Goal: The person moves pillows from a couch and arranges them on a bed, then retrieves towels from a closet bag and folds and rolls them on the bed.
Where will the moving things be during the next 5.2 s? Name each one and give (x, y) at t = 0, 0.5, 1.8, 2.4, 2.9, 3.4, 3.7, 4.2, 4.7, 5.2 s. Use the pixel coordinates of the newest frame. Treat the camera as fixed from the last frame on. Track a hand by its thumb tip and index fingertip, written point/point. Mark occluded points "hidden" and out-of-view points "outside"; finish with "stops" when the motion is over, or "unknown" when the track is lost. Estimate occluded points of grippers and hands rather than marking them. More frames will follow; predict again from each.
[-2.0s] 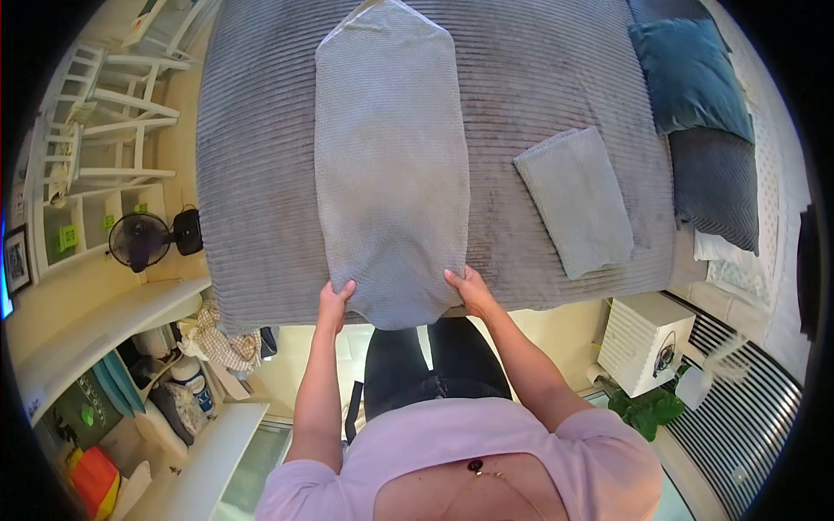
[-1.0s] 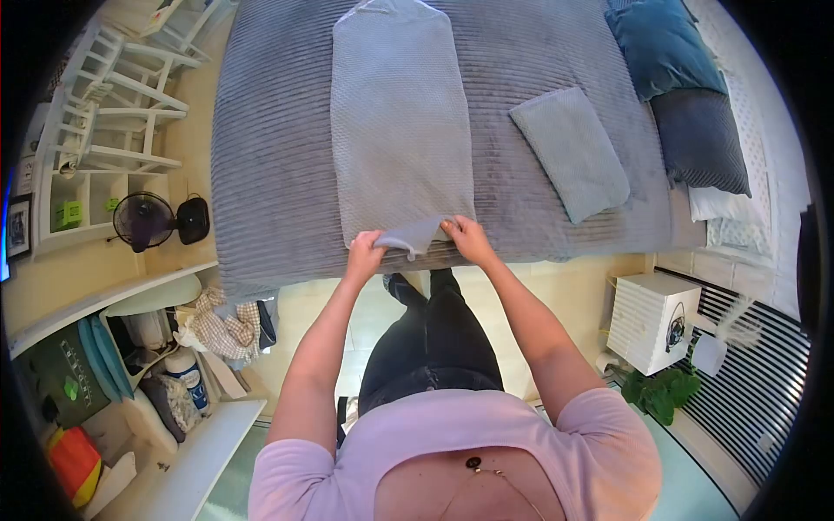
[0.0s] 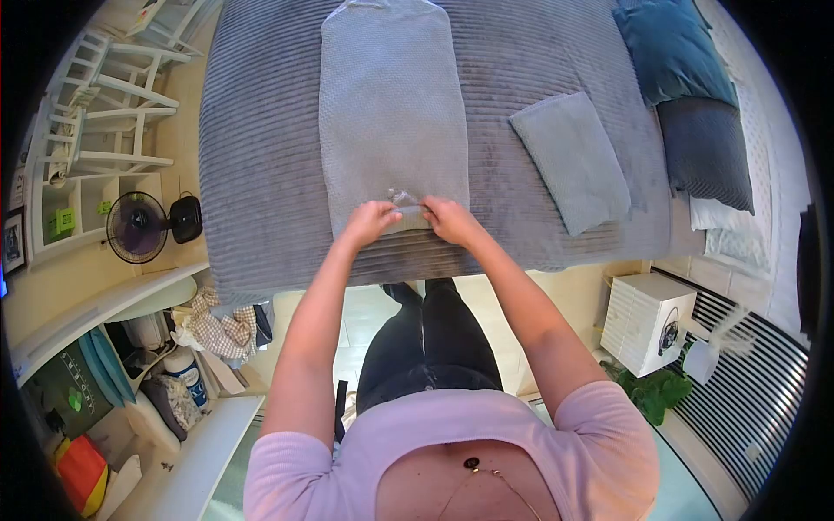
light gray textured towel: (395, 122) (396, 110) (395, 81) (390, 69) (385, 59) (390, 81) (390, 79) (392, 92) (391, 96) (392, 85)
left hand: (400, 218)/(394, 214) (402, 200)/(399, 185) (369, 170)/(372, 149) (372, 118)/(363, 132) (378, 138)/(377, 108) (375, 133)/(368, 132) (377, 118)/(369, 123) (365, 148)/(366, 126) (376, 123)/(365, 128) (387, 115)/(373, 94)
right hand: (428, 215)/(422, 203) (418, 210)/(408, 197) (412, 162)/(403, 152) (405, 157)/(402, 123) (411, 130)/(398, 108) (404, 131)/(407, 116) (396, 152)/(392, 113) (403, 157)/(401, 136) (392, 151)/(388, 107) (402, 129)/(392, 107)

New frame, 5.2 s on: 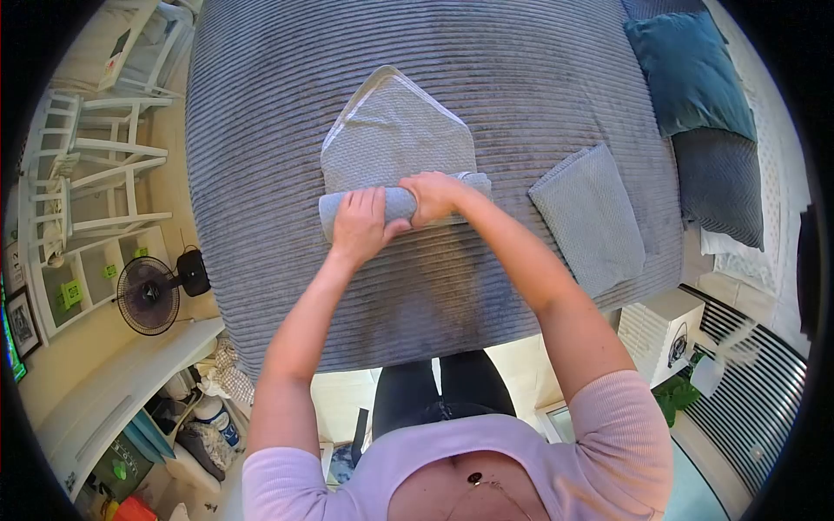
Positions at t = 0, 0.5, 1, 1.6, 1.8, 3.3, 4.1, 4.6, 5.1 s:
light gray textured towel: (401, 176) (400, 158) (399, 165) (393, 147) (395, 142) (394, 145) (397, 147) (397, 158) (387, 155)
left hand: (401, 219)/(382, 192) (387, 153)/(373, 165) (379, 161)/(370, 151) (390, 145)/(372, 128) (390, 125)/(368, 118) (390, 123)/(385, 112) (380, 116)/(382, 113) (389, 177)/(387, 148) (385, 166)/(378, 136)
right hand: (418, 230)/(403, 196) (406, 212)/(390, 162) (410, 198)/(396, 173) (399, 138)/(409, 135) (398, 118)/(407, 117) (400, 119)/(403, 116) (399, 119)/(399, 118) (410, 166)/(400, 145) (435, 205)/(432, 175)

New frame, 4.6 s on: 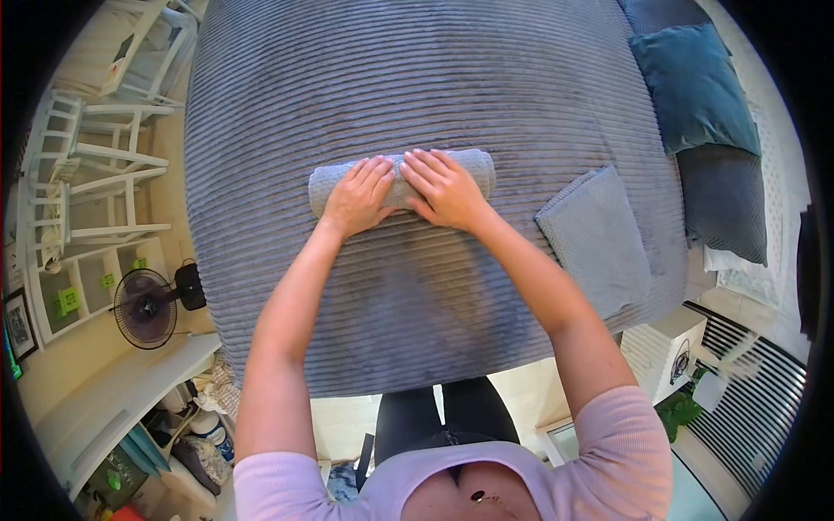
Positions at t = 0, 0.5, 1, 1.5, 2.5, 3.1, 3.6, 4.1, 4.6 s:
light gray textured towel: (401, 182) (391, 177) (282, 221) (271, 225) (275, 232) stops
light gray textured towel: (597, 238) (597, 238) (597, 238) (597, 238) (667, 256) (527, 280) (507, 288) (492, 305) (537, 355)
left hand: (393, 202)/(392, 172) (389, 190)/(383, 159) (269, 216)/(262, 208) (291, 220)/(251, 194) (539, 361)/(524, 336) (519, 339)/(502, 320) (447, 368)/(439, 353) (438, 346)/(426, 330) (529, 312)/(545, 281)
right hand: (416, 191)/(405, 169) (442, 235)/(440, 203) (494, 338)/(497, 323) (481, 359)/(484, 342) (701, 283)/(715, 269) (566, 362)/(564, 347) (500, 375)/(492, 355) (518, 307)/(523, 293) (645, 314)/(633, 317)

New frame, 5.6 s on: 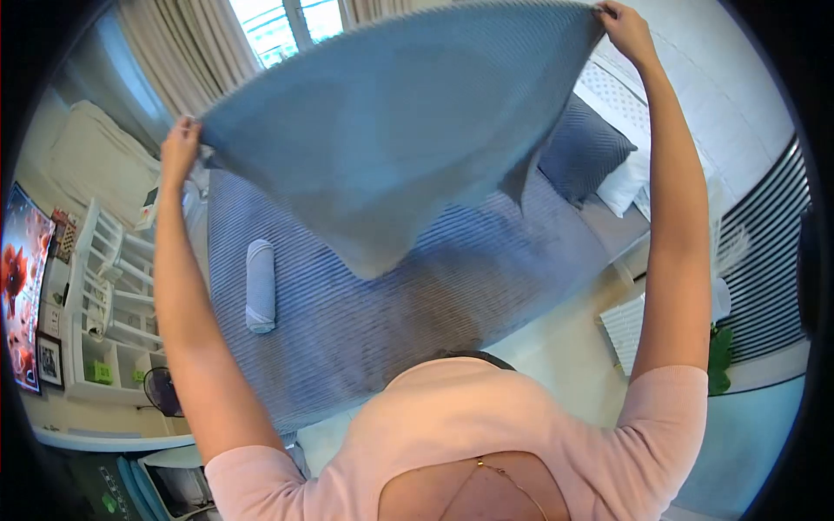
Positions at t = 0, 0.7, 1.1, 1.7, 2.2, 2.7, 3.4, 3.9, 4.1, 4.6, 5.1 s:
light gray textured towel: (391, 124) (422, 155) (434, 166) (426, 225) (424, 254) (414, 251) (424, 251) (427, 206) (422, 166) (390, 167) (427, 68)
left hand: (202, 125)/(197, 126) (175, 130)/(175, 138) (91, 207)/(92, 202) (295, 118)/(289, 122) (315, 293)/(308, 291) (310, 291)/(308, 294) (315, 309)/(314, 310) (259, 234)/(262, 235) (197, 185)/(201, 183) (219, 131)/(222, 127) (243, 47)/(247, 42)
right hand: (599, 10)/(599, 7) (608, 20)/(606, 20) (665, 113)/(656, 112) (544, 136)/(550, 133) (499, 314)/(508, 316) (519, 304)/(519, 309) (513, 323)/(513, 325) (582, 252)/(580, 252) (638, 181)/(639, 176) (585, 107)/(580, 99) (670, 111)/(666, 108)

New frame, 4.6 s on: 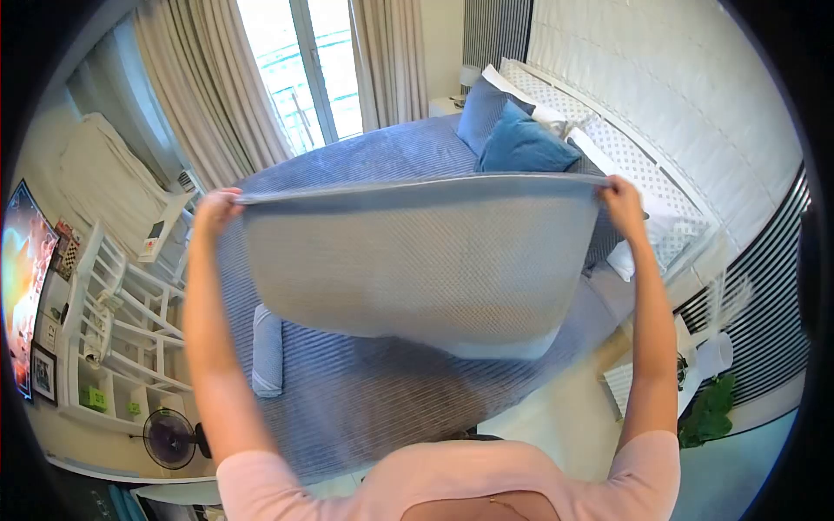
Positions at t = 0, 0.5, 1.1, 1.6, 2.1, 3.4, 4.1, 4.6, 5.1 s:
light gray textured towel: (414, 260) (468, 159) (416, 327) (398, 330) (409, 325) (422, 341) (412, 329) (375, 200) (375, 258)
left hand: (231, 194)/(234, 189) (259, 103)/(263, 97) (291, 330)/(293, 326) (295, 360)/(295, 355) (379, 354)/(372, 361) (433, 348)/(429, 351) (422, 296)/(435, 309) (323, 164)/(339, 158) (384, 271)/(372, 269)
right hand: (610, 194)/(605, 185) (695, 204)/(690, 198) (527, 438)/(522, 429) (480, 359)/(480, 353) (404, 272)/(404, 266) (539, 319)/(540, 321) (460, 303)/(453, 302) (378, 185)/(358, 173) (403, 263)/(374, 244)

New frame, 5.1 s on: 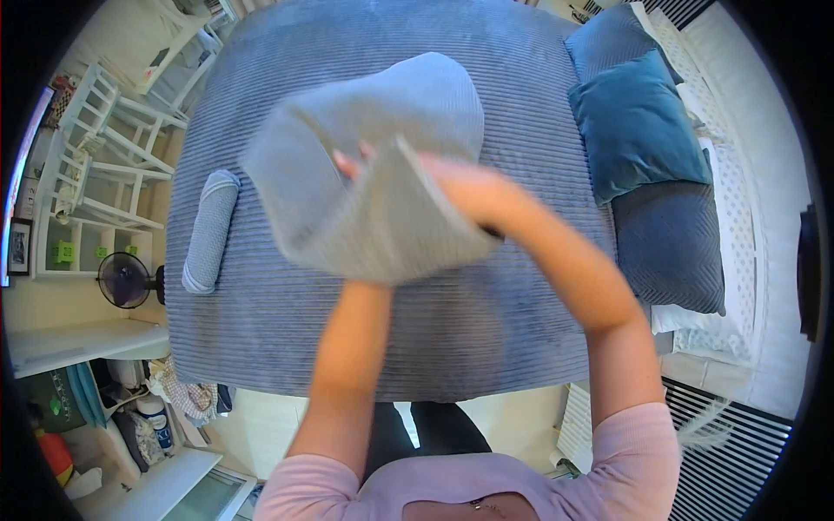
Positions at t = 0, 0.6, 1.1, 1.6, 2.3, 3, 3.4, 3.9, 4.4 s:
light gray textured towel: (371, 163) (407, 241) (408, 246) (408, 254) (408, 251) (408, 224) (408, 223) (409, 216) (407, 231)
left hand: (378, 187)/(364, 173) (339, 347)/(344, 352) (355, 296)/(355, 291) (371, 343)/(369, 337) (372, 368)/(370, 371) (374, 112)/(360, 120) (386, 102)/(375, 103) (390, 143)/(390, 124) (377, 231)/(375, 206)
right hand: (398, 214)/(352, 165) (433, 339)/(426, 326) (471, 284)/(468, 286) (454, 335)/(451, 332) (451, 359)/(451, 367) (461, 126)/(455, 132) (458, 115)/(459, 119) (435, 148)/(450, 131) (431, 227)/(443, 205)

